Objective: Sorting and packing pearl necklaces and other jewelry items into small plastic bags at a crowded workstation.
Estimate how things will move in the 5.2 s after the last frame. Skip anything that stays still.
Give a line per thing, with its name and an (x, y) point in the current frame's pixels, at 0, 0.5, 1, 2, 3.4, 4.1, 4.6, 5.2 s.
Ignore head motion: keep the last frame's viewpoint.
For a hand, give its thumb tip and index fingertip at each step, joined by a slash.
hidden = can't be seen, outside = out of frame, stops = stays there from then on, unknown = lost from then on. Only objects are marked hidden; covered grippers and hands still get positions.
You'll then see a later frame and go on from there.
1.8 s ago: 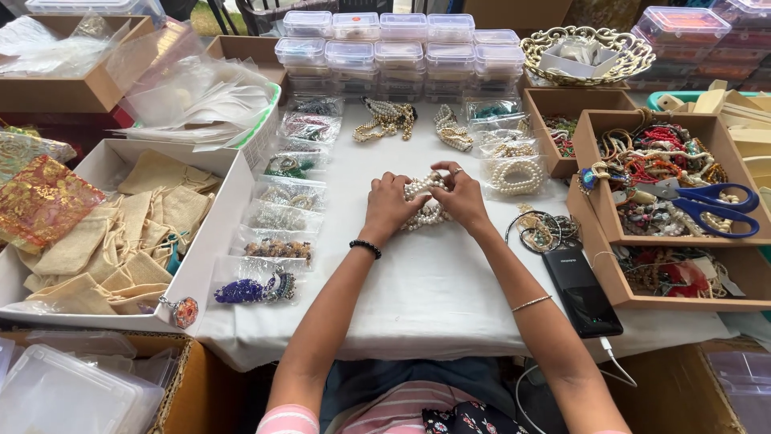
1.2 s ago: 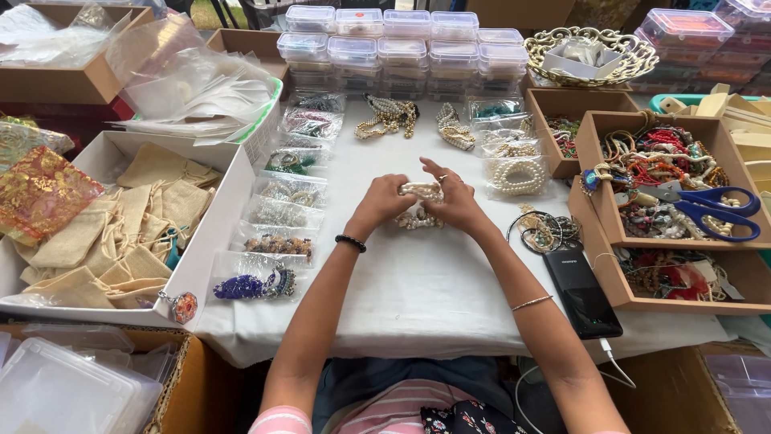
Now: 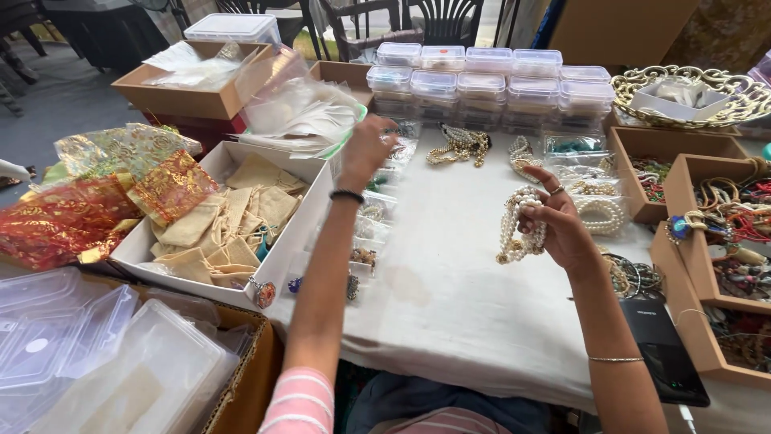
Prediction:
white pearl necklace bunch: (520, 227) (518, 224) (521, 226) (502, 217) (503, 216) (506, 215) (511, 222) (513, 215)
small clear plastic bag: hidden hidden hidden (464, 124) (472, 168) (462, 163) (498, 187) (483, 182)
left hand: (397, 138)/(394, 127) (258, 91)/(260, 91) (254, 95)/(255, 88) (455, 112)/(475, 85) (496, 179)/(462, 180) (475, 182)/(465, 181) (484, 202)/(485, 198) (472, 171)/(468, 170)
right hand: (526, 211)/(526, 168) (518, 215)/(515, 176) (518, 214)/(511, 182) (524, 178)/(505, 174) (484, 198)/(493, 204) (496, 185)/(503, 199) (512, 185)/(522, 189) (513, 182)/(511, 177)

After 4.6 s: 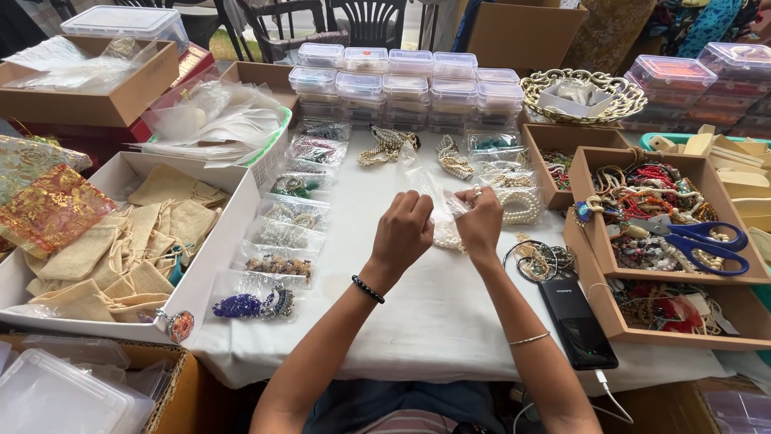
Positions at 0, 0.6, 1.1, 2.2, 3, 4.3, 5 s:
white pearl necklace bunch: (449, 231) (450, 226) (490, 137) (450, 168) (438, 199) (405, 209) (423, 225)
small clear plastic bag: (434, 199) (419, 195) (430, 202) (430, 211) (434, 213) (403, 203) (426, 213)
left hand: (422, 216)/(423, 212) (408, 185)/(404, 185) (419, 180)/(416, 182) (431, 169)/(418, 170) (425, 167)/(420, 173) (400, 203)/(387, 194) (410, 210)/(403, 194)
right hand: (447, 195)/(456, 199) (447, 195)/(445, 188) (483, 98)/(482, 71) (440, 144)/(432, 124) (436, 172)/(431, 161) (451, 209)/(443, 200) (455, 207)/(454, 205)

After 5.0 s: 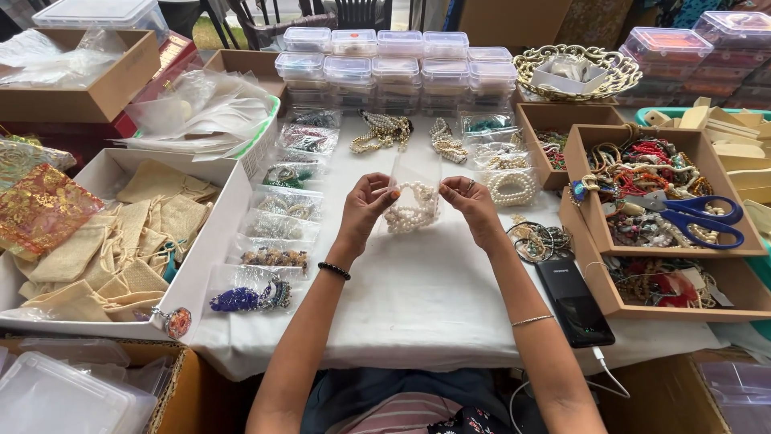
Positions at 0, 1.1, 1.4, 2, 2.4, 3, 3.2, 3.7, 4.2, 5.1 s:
left hand: (396, 192)/(389, 177) (390, 190)/(395, 191) (390, 188)/(395, 193) (387, 184)/(391, 191) (384, 182)/(389, 189) (386, 184)/(381, 181) (386, 184)/(384, 180) (388, 188)/(391, 178) (396, 195)/(392, 184) (389, 186)/(388, 186)

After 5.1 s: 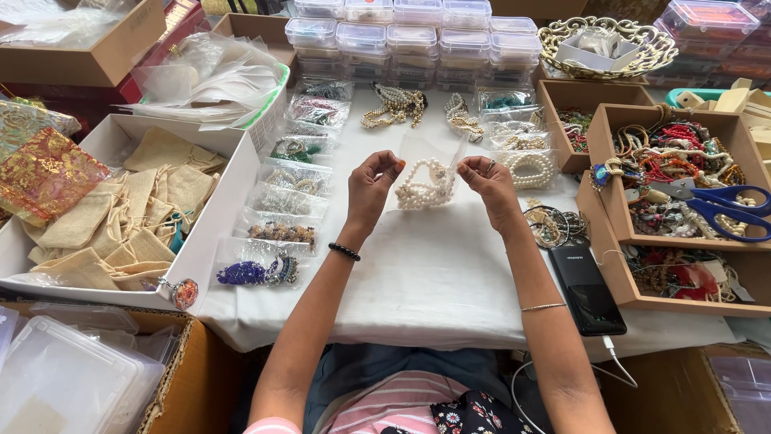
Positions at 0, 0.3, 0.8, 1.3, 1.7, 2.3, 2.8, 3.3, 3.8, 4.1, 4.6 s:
white pearl necklace bunch: (424, 184) (423, 183) (424, 181) (435, 180) (428, 182) (425, 188) (438, 195) (448, 187) stops
small clear plastic bag: (428, 171) (427, 170) (427, 170) (432, 169) (429, 169) (430, 177) (443, 183) (454, 174) (459, 170) stops
left hand: (402, 163)/(401, 163) (399, 160)/(396, 160) (395, 157)/(390, 161) (392, 161)/(394, 162) (389, 152)/(391, 155) (413, 162)/(410, 163) (416, 162)/(416, 162) (419, 188)/(417, 172) (418, 177)/(419, 170) (413, 174)/(412, 170) (407, 165)/(407, 172)
right hand: (460, 167)/(460, 166) (460, 166)/(461, 166) (464, 163)/(465, 163) (461, 157)/(461, 161) (464, 161)/(462, 162) (446, 176)/(474, 122) (460, 160)/(475, 159) (480, 152)/(496, 151) (486, 150)/(502, 150) stops

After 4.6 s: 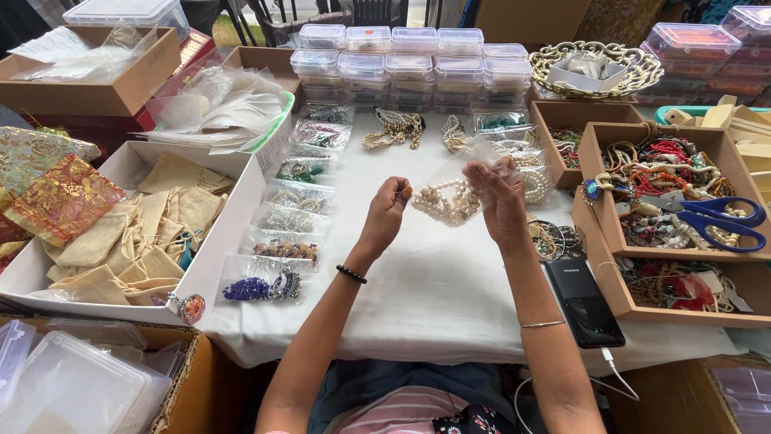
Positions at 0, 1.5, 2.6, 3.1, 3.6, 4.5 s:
white pearl necklace bunch: (446, 203) (444, 208) (442, 210) (436, 202) (433, 189) (434, 203)
small clear plastic bag: (454, 188) (452, 191) (450, 191) (442, 183) (438, 171) (433, 191)
left hand: (409, 187)/(409, 194) (409, 184)/(416, 194) (412, 185)/(419, 196) (402, 182)/(411, 189) (391, 177)/(402, 184) (429, 194)/(428, 187)
right hand: (484, 169)/(499, 170) (479, 173)/(495, 171) (474, 174)/(492, 174) (482, 177)/(487, 164) (470, 176)/(463, 168) (453, 182)/(449, 183)

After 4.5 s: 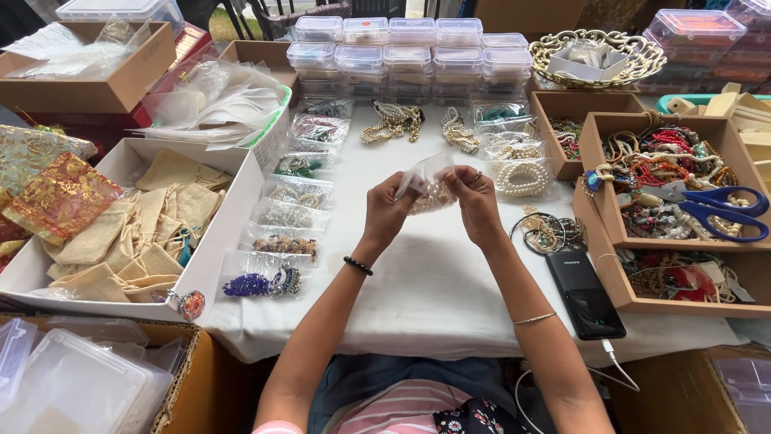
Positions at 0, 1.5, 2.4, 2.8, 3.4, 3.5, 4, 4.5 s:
small clear plastic bag: (429, 184) (420, 197) (420, 200) (421, 202) stops
left hand: (425, 188)/(424, 181) (408, 177)/(401, 165) (394, 184)/(392, 179) (395, 188)/(394, 178) (394, 183)/(395, 175) (395, 182)/(395, 176) (401, 181)/(401, 183) (425, 200)/(413, 180)
right hand: (450, 175)/(445, 176) (448, 181)/(446, 176) (452, 188)/(454, 179) (455, 189)/(455, 181) stops

